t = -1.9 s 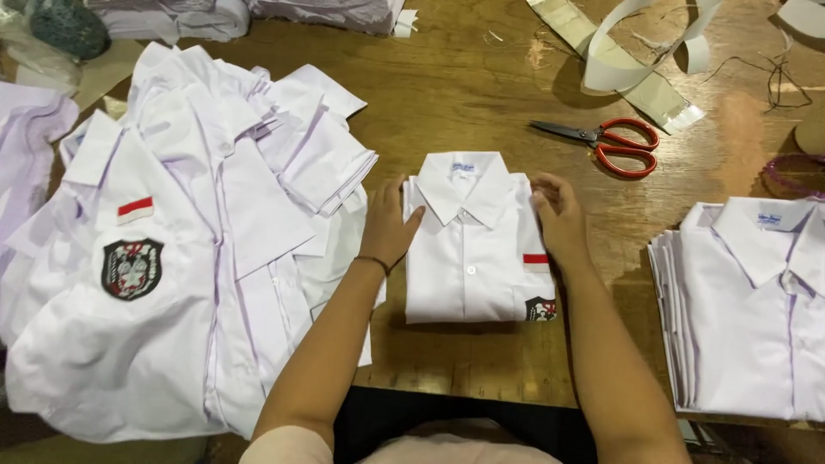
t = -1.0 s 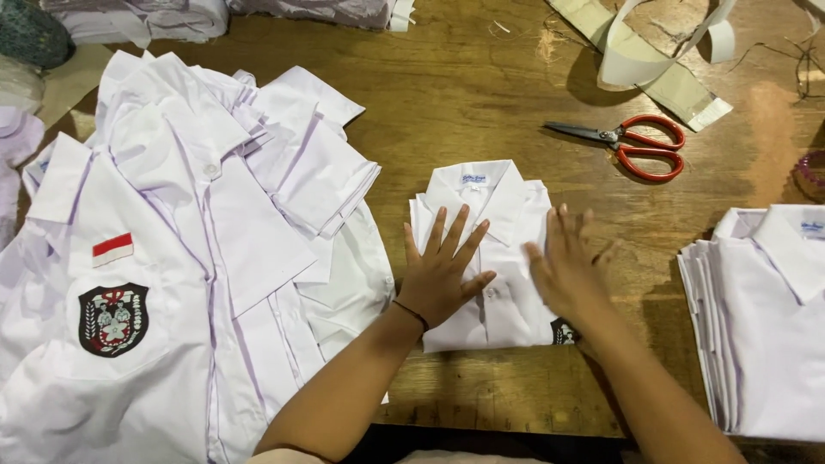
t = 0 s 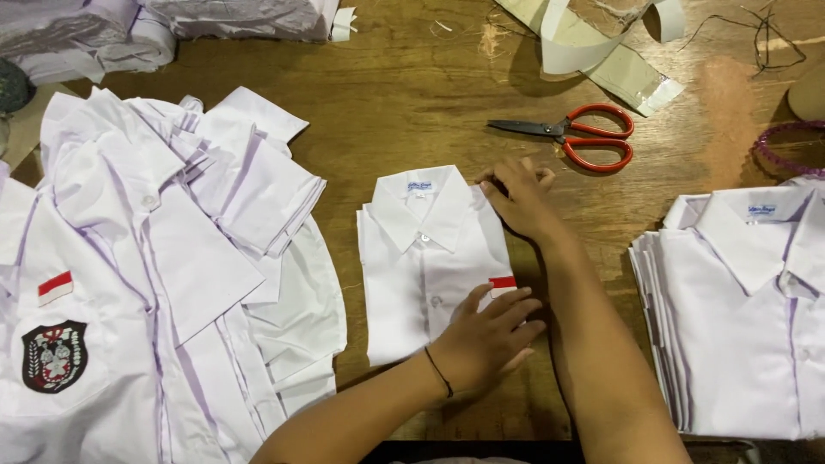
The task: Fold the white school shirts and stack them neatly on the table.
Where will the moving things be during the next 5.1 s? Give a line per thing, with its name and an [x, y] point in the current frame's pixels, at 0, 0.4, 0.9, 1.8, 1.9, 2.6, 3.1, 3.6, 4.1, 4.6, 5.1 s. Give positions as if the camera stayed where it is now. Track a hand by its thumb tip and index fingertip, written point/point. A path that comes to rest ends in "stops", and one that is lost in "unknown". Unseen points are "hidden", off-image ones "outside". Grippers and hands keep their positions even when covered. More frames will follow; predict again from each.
left hand: [527, 348]/[538, 326] [525, 355]/[540, 323] [531, 358]/[532, 326] [530, 356]/[535, 325] [529, 357]/[536, 324] [533, 354]/[537, 323] [365, 208]/[394, 205] [374, 203]/[376, 204] [371, 194]/[372, 194] [372, 192]/[373, 192] [369, 207]/[376, 199]
right hand: [486, 184]/[479, 187] [478, 180]/[485, 191] [483, 175]/[491, 189] [484, 169]/[496, 181] [490, 164]/[495, 181] [485, 177]/[492, 184] [450, 248]/[440, 231] [393, 377]/[375, 335] [401, 372]/[386, 335] [403, 373]/[385, 337] [403, 378]/[380, 339]

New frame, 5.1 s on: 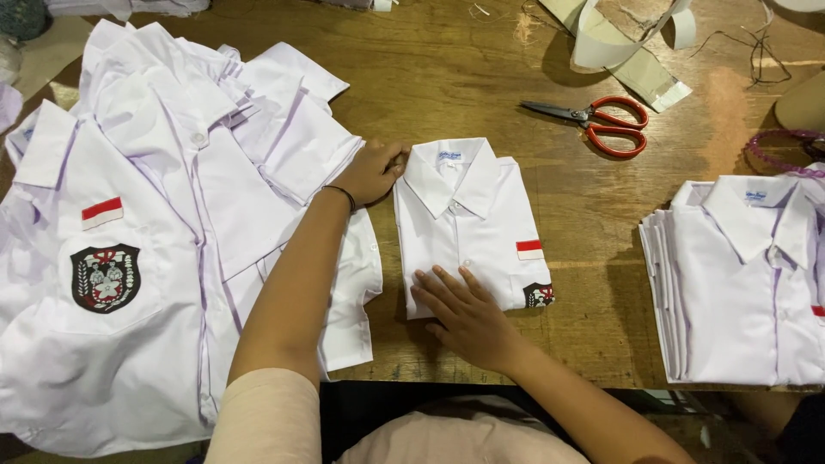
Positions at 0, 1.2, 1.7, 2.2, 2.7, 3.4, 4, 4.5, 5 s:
folded white school shirt: [469, 229] [459, 225] [459, 229] [459, 222] [461, 223] [573, 254] [705, 275] [687, 272] [680, 267]
left hand: [404, 168]/[410, 161] [466, 315]/[445, 263] [474, 222]/[446, 184] [429, 221]/[399, 189] [419, 215]/[394, 207] [553, 256]/[539, 217] [725, 280]/[697, 223] [717, 229]/[690, 198] [680, 224]/[666, 190]
right hand: [428, 327]/[413, 287] [489, 278]/[507, 236] [463, 218]/[464, 182] [516, 208]/[532, 178] [511, 201]/[509, 206] [724, 257]/[709, 242] outside outside outside

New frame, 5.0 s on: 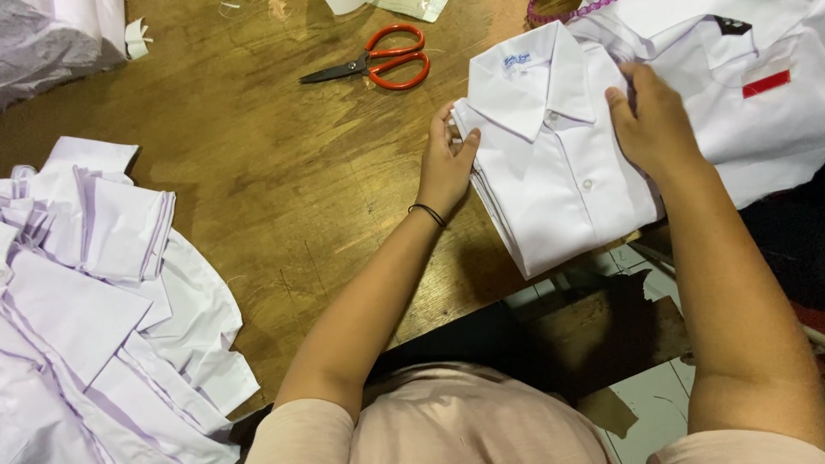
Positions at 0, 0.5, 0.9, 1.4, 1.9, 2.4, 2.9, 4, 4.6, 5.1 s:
folded white school shirt: [562, 151] [564, 153] [558, 154] [556, 135] stops
unbuttoned white school shirt: outside outside outside outside outside [22, 444] [52, 417] [320, 259] [359, 254] [373, 246]
left hand: [476, 132]/[456, 103] [467, 131]/[464, 92] [453, 141]/[445, 104] [346, 285]/[360, 269] [62, 428]/[57, 398] outside outside [277, 376]/[264, 331] [287, 378]/[285, 377] [250, 174]/[239, 167]
right hand: [613, 90]/[619, 69] [523, 148]/[547, 85] [512, 150]/[547, 84] [451, 222]/[453, 173] [140, 383]/[134, 376] outside outside [373, 126]/[378, 129] [376, 117]/[378, 120] [378, 147]/[375, 139]

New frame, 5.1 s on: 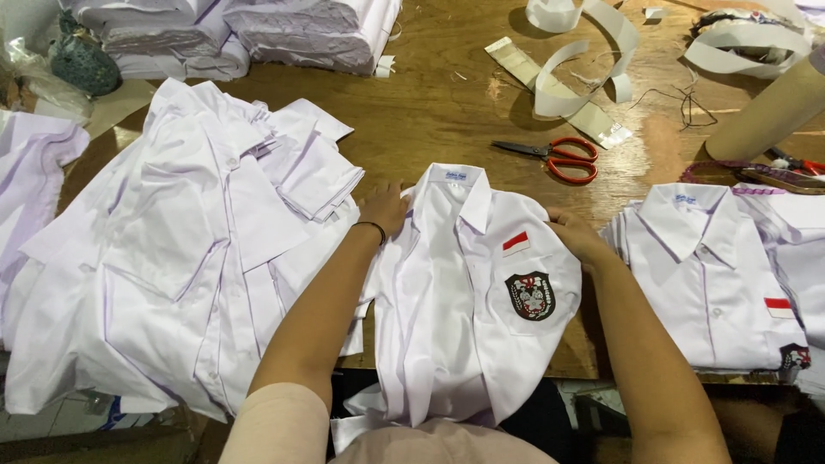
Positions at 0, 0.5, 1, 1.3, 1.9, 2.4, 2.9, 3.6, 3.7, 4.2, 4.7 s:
unbuttoned white school shirt: [470, 296] [450, 286] [442, 285] [441, 286] [434, 278] [440, 283] [448, 285] [453, 279] [454, 280] [460, 275] [460, 275]
left hand: [410, 195]/[399, 187] [345, 172]/[341, 176] [405, 196]/[395, 185] [425, 220]/[423, 222] [401, 201]/[396, 192] [403, 222]/[399, 227] [407, 223]/[405, 222] [425, 206]/[438, 190] [423, 210]/[435, 194] [431, 222]/[423, 180] [414, 223]/[417, 186]
right hand: [531, 222]/[526, 215] [534, 208]/[535, 206] [506, 235]/[512, 231] [506, 237]/[502, 225] [561, 187]/[559, 185] [540, 238]/[566, 223] [586, 194]/[588, 187] [534, 199]/[543, 180] [542, 200]/[552, 192] [545, 181]/[554, 169] [503, 200]/[517, 181]

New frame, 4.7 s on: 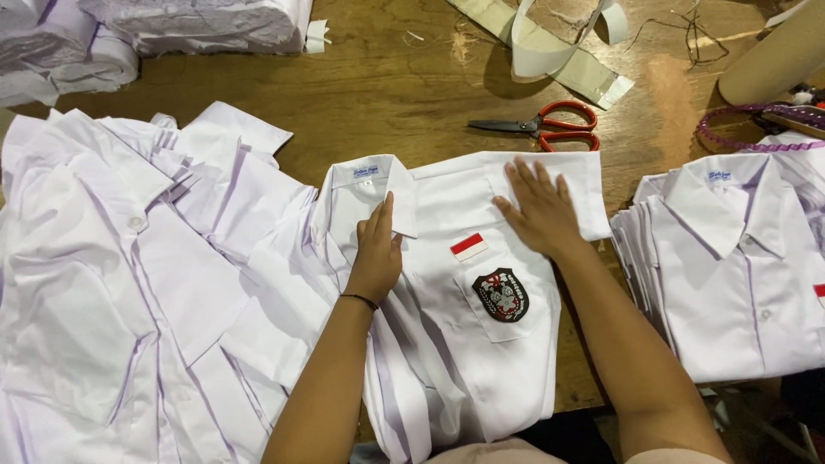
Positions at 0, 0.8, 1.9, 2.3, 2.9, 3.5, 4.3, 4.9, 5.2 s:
left hand: [393, 241]/[389, 196] [397, 239]/[390, 194] [451, 268]/[432, 218] stops
right hand: [496, 199]/[508, 168] [489, 216]/[487, 184] [486, 218]/[489, 179] [454, 273]/[449, 213] [504, 196]/[523, 163] [540, 173]/[551, 145] [540, 192]/[544, 186] [534, 194]/[539, 193] [553, 144]/[557, 144]

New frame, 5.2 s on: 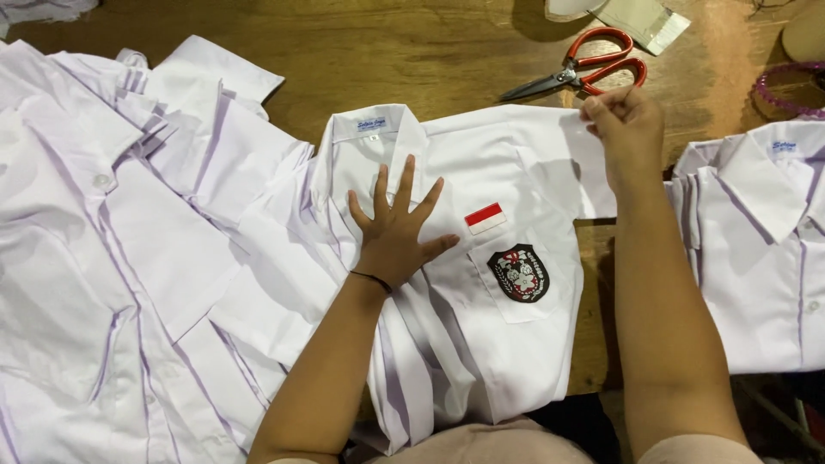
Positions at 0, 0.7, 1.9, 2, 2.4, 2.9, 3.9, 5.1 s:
unbuttoned white school shirt: [462, 268] [457, 268] [456, 261] [457, 262] [455, 264] [459, 263] [453, 265] [399, 257]
left hand: [460, 239]/[440, 183] [459, 239]/[440, 181] [402, 187]/[411, 167] [402, 188]/[411, 172] [388, 182]/[402, 174] [409, 197]/[402, 172] [409, 114]/[396, 117] [422, 355]/[425, 334]
right hand: [588, 101]/[593, 102] [442, 163]/[439, 157] [446, 228]/[439, 204] [460, 250]/[432, 218] [440, 260]/[421, 224] [490, 179]/[487, 145] [559, 252]/[552, 251] [516, 322]/[494, 309]

